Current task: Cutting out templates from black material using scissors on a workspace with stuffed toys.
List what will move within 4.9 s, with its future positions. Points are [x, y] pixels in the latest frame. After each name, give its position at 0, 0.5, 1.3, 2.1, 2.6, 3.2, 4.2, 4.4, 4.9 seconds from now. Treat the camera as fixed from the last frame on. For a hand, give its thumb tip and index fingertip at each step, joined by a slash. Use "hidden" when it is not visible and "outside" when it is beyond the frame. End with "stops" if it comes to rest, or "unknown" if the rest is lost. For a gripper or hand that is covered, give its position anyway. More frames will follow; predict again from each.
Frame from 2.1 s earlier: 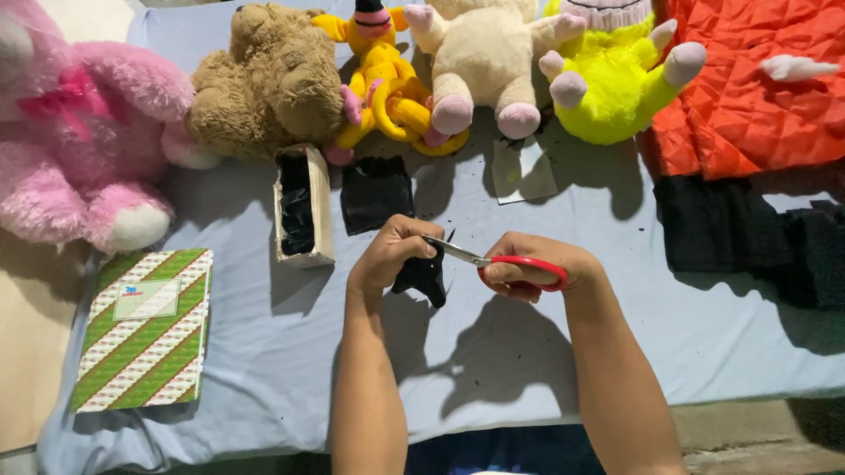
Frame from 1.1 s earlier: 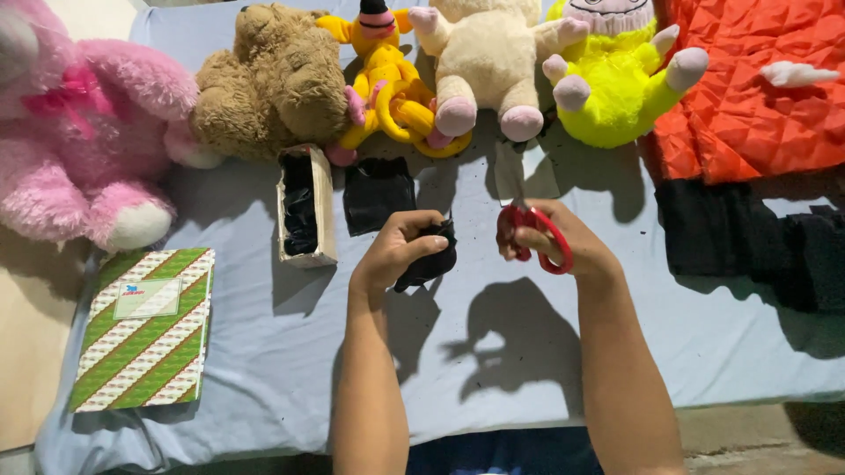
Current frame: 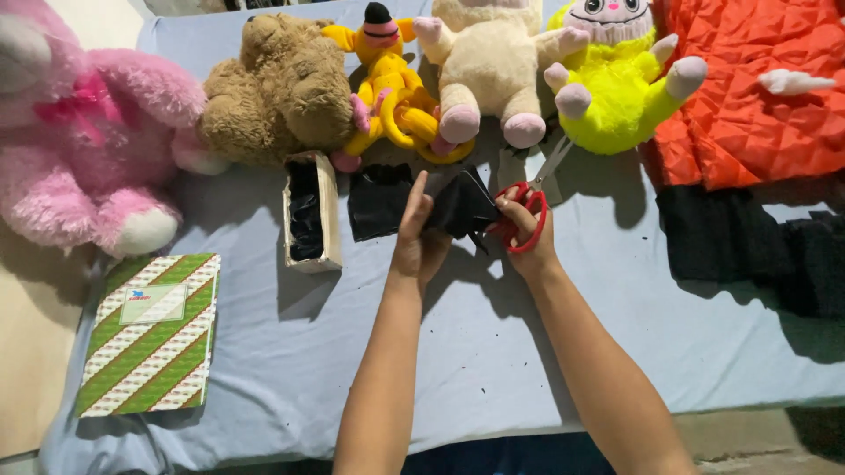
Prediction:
red-handled scissors: [533, 193] [526, 198] [527, 209] [505, 238] [486, 249] [481, 243] [479, 240] [483, 240] [487, 237]
black fabric template piece: [459, 206] [469, 220] [471, 213] [430, 198] [426, 196] [433, 195] [426, 192] [433, 194] [439, 193]
left hand: [427, 196]/[425, 169] [464, 209]/[435, 177] [475, 211]/[459, 227] [440, 194]/[417, 174] [445, 203]/[414, 173] [446, 207]/[415, 172] [441, 206]/[406, 167] [443, 208]/[411, 166] [447, 209]/[415, 167]
right hand: [498, 200]/[505, 199] [488, 211]/[497, 208] [487, 213]/[500, 209] [493, 235]/[491, 265] [477, 244]/[479, 282] [465, 248]/[468, 267] [464, 247]/[483, 269] [465, 244]/[479, 270] [468, 238]/[482, 266]

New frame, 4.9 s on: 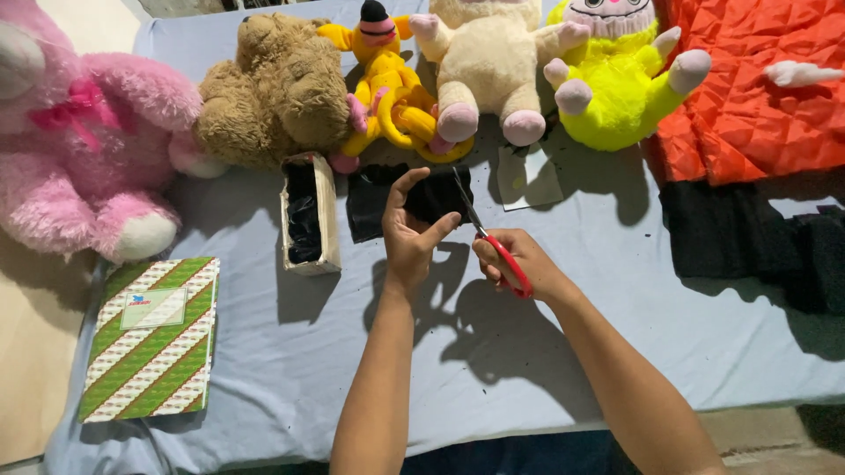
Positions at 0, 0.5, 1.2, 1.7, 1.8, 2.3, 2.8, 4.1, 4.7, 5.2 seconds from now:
red-handled scissors: [488, 239] [489, 237] [492, 232] [490, 231] [493, 231] [494, 229] [493, 230] [502, 227] stops
black fabric template piece: [440, 195] [443, 197] [448, 193] [445, 192] [447, 193] [451, 196] [449, 197] [460, 206] stops
left hand: [448, 212]/[415, 170] [457, 219]/[422, 173] [469, 222]/[431, 172] [464, 223]/[428, 173] [467, 226]/[432, 174] [471, 232]/[440, 177] [464, 232]/[434, 175] [479, 244]/[455, 181] [479, 243]/[456, 179] [482, 249]/[459, 179]
right hand: [469, 240]/[484, 269] [472, 238]/[480, 265] [475, 235]/[486, 263] [476, 237]/[486, 263] [476, 235]/[483, 262] [480, 231]/[486, 259] [477, 234]/[489, 263] [488, 228]/[491, 256] stops

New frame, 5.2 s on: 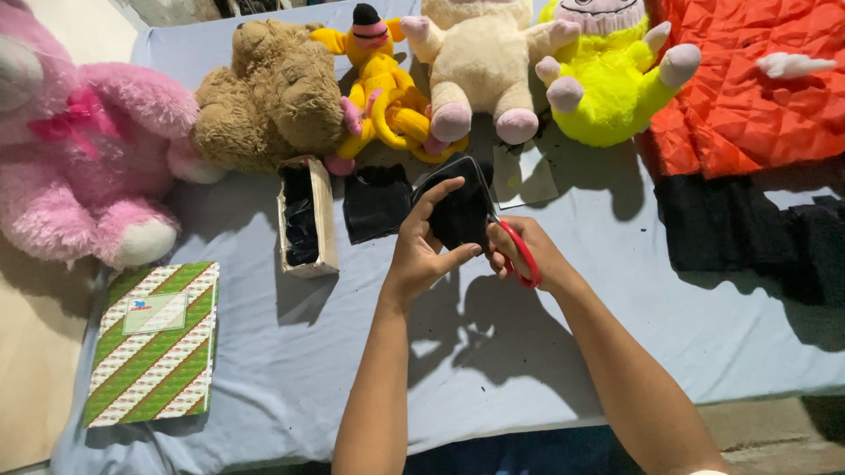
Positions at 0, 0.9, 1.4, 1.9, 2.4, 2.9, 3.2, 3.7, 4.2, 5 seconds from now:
red-handled scissors: [500, 223] [502, 222] [505, 220] [504, 221] [508, 220] [505, 221] [519, 244] [510, 250] [506, 251] [497, 253]
black fabric template piece: [458, 208] [459, 210] [464, 213] [461, 214] [463, 218] [450, 211] [418, 209] [433, 223] [433, 224] [439, 230]
left hand: [477, 248]/[452, 178] [476, 251]/[454, 178] [480, 256]/[463, 181] [475, 261]/[460, 185] [479, 266]/[469, 191] [463, 224]/[456, 189] [428, 204]/[421, 187] [437, 238]/[436, 190] [442, 216]/[443, 197] [454, 223]/[450, 198]
right hand: [483, 226]/[489, 254] [483, 219]/[491, 253] [489, 217]/[492, 250] [487, 221]/[499, 251] [487, 217]/[496, 250] [487, 219]/[496, 251] [505, 239]/[518, 280] [495, 256]/[506, 287] [487, 261]/[506, 284] [477, 262]/[494, 282]

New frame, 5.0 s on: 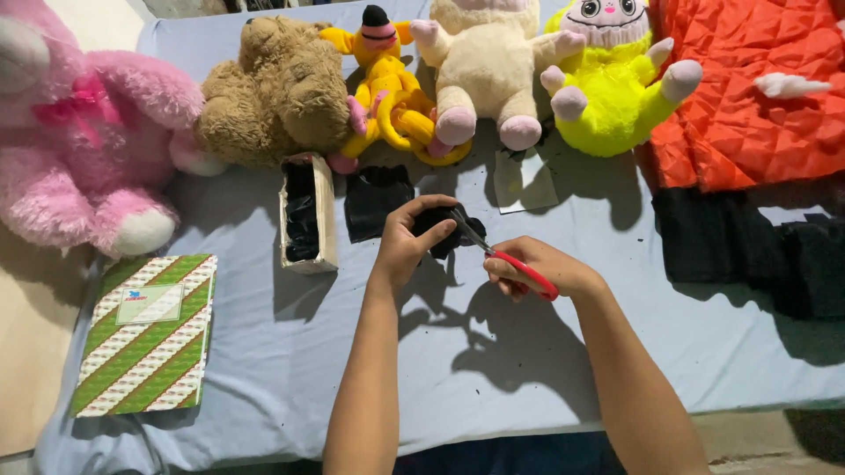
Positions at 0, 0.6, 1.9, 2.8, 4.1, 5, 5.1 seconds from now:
red-handled scissors: [498, 256] [498, 254] [496, 254] [496, 252] [495, 251] [538, 200] [528, 202]
black fabric template piece: [441, 231] [439, 229] [435, 229] [439, 230] [439, 233] [461, 243] [473, 246]
left hand: [457, 224]/[454, 199] [461, 237]/[456, 196] [455, 237]/[451, 190] [460, 240]/[456, 190] [463, 244]/[460, 192] [491, 263]/[490, 204] [501, 267]/[505, 210]
right hand: [479, 264]/[494, 285] [480, 264]/[497, 283] [480, 267]/[504, 285] [479, 264]/[501, 282] [478, 265]/[503, 283] [493, 215]/[506, 217] [487, 226]/[503, 222]

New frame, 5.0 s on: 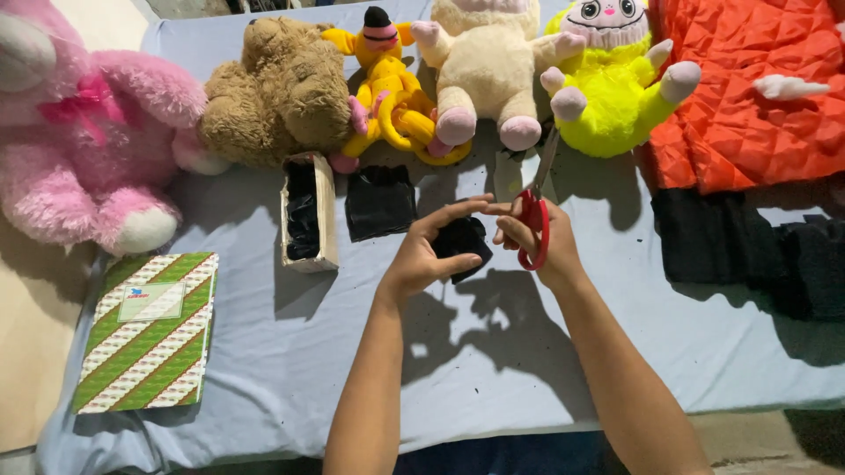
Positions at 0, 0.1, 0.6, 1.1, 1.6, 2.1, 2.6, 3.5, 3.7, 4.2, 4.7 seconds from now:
red-handled scissors: [536, 201] [527, 203] [520, 213] [511, 207] [507, 211] [503, 199] [528, 242] [496, 251] stops
black fabric template piece: [459, 243] [471, 246] [460, 243] [454, 231] [445, 229] [444, 230] [434, 222] [441, 231] [449, 236] stops
left hand: [489, 263]/[488, 204] [499, 266]/[502, 210] [459, 221]/[475, 210] [446, 211]/[449, 198] [437, 205]/[433, 187] [446, 213]/[441, 189] [440, 212]/[431, 178] [455, 229]/[452, 189] [461, 234]/[457, 194] [463, 232]/[458, 191] [464, 234]/[455, 187]
right hand: [491, 215]/[504, 217] [486, 227]/[501, 223] [492, 226]/[496, 218] [507, 237]/[517, 213] [503, 240]/[518, 218] [491, 223]/[518, 203] [533, 258]/[493, 245] [501, 255]/[476, 261] [497, 252]/[473, 250] [487, 254]/[472, 237] [490, 255]/[472, 235]

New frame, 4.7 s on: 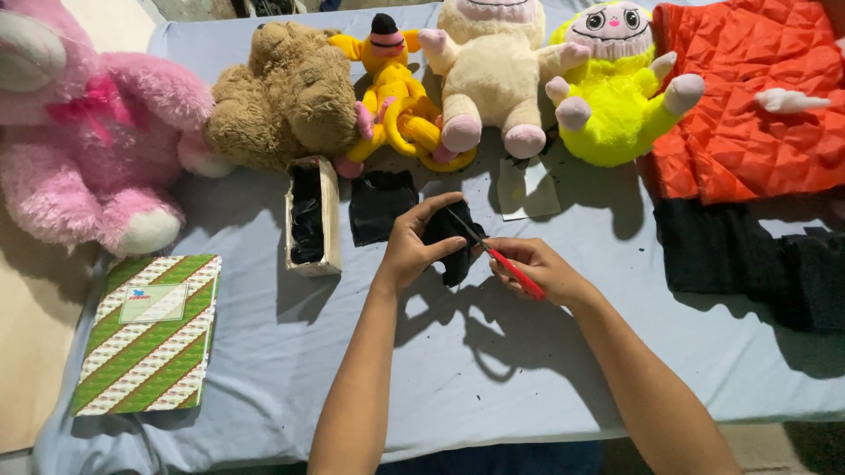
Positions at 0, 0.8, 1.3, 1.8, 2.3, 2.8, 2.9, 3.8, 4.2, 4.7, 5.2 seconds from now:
red-handled scissors: [495, 255] [498, 257] [501, 258] [499, 258] [514, 241] [529, 211] [540, 211] [539, 209] [501, 217] [486, 224] [501, 211]
black fabric template piece: [453, 241] [456, 245] [460, 252] [462, 256] [459, 259] [472, 283] [476, 291] stops
narrow black fabric scrap: hidden hidden hidden hidden hidden [467, 237] [469, 243] [447, 222] [455, 226] [473, 224] [474, 218]
left hand: [467, 242]/[459, 195] [473, 253]/[468, 199] [474, 256]/[463, 190] [476, 258]/[463, 186] [465, 254]/[449, 180] [483, 250]/[486, 212] [486, 247]/[490, 231] [429, 208]/[443, 207] [448, 218]/[454, 216] [477, 227]/[481, 214] [333, 213]/[320, 190]
right hand: [492, 263]/[475, 242] [493, 265]/[474, 252] [494, 264]/[476, 259] [492, 266]/[474, 256] [511, 251]/[494, 239] [525, 221]/[533, 196] [533, 212]/[545, 190] [528, 212]/[542, 186] [487, 213]/[501, 196] [472, 236]/[482, 204] [487, 216]/[506, 193]

